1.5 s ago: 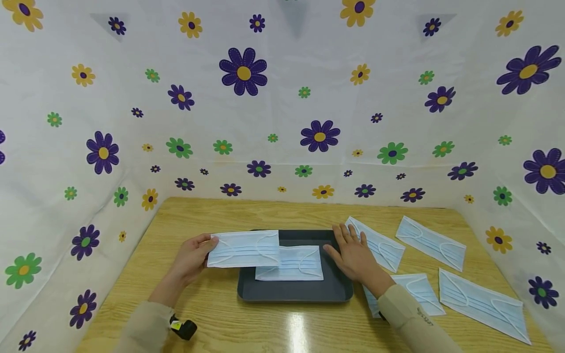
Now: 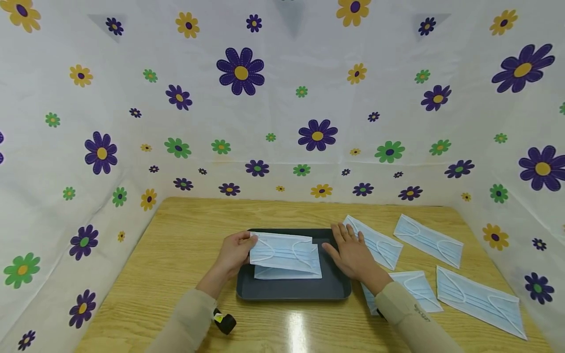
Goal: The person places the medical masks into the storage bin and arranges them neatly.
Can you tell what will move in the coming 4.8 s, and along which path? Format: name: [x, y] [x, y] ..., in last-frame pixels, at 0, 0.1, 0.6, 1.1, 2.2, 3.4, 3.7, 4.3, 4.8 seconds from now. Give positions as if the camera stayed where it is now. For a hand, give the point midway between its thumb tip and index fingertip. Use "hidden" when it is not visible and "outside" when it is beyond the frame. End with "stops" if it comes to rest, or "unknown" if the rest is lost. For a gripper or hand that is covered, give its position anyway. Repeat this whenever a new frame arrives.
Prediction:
left hand: [261, 236] [263, 236] [267, 238] [268, 239] [264, 238] [245, 225] [251, 230] unknown

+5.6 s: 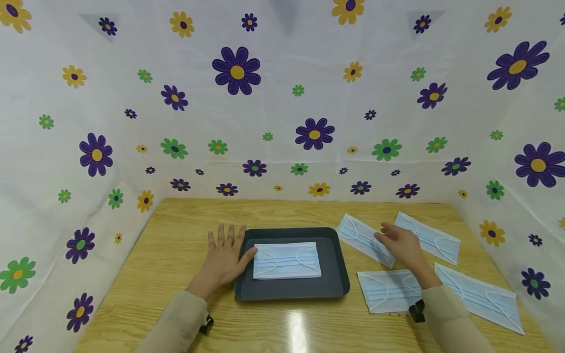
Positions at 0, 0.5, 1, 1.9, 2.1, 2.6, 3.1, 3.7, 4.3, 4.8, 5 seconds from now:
light blue medical mask: [367, 240] [367, 240] [368, 241] [366, 239] [367, 240] [369, 238] [371, 231] [371, 229] [364, 224] [347, 224] [336, 229]
right hand: [376, 227] [393, 229] [393, 236] [389, 239] [389, 238] [389, 231] [389, 225] [383, 225] [373, 216] [359, 217] [348, 223]

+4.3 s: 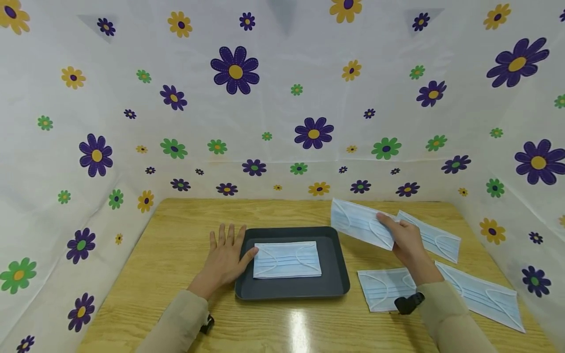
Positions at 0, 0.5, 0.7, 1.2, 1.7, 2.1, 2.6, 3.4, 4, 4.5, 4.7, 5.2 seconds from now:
light blue medical mask: [364, 224] [347, 224] [336, 229] [314, 242] [300, 245] [291, 251] [287, 255] stops
right hand: [374, 215] [359, 216] [348, 222] [326, 230] [313, 233] [304, 239] [301, 241] [306, 245] [305, 240] [314, 236] [318, 237] [336, 225]

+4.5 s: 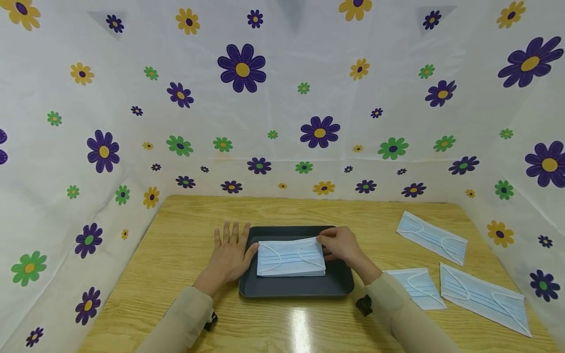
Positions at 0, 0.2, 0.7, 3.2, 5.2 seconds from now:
right hand: [319, 236] [322, 236] [340, 225] [459, 233] unknown

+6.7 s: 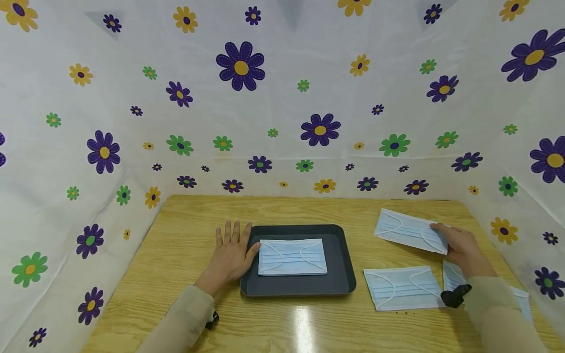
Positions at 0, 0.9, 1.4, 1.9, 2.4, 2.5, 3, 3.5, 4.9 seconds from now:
light blue medical mask: [412, 230] [385, 219] [363, 225] [334, 233] [309, 243] [307, 243] [295, 248] [293, 251] [293, 255]
right hand: [435, 224] [402, 210] [377, 214] [348, 219] [324, 227] [321, 228] [309, 233] [308, 236] [319, 234]

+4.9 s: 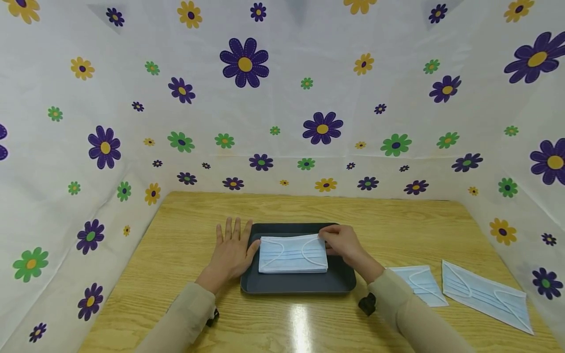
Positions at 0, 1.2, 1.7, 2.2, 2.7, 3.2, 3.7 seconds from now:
right hand: [320, 232] [323, 231] [347, 226] [385, 236] [411, 246] [420, 256] [419, 262]

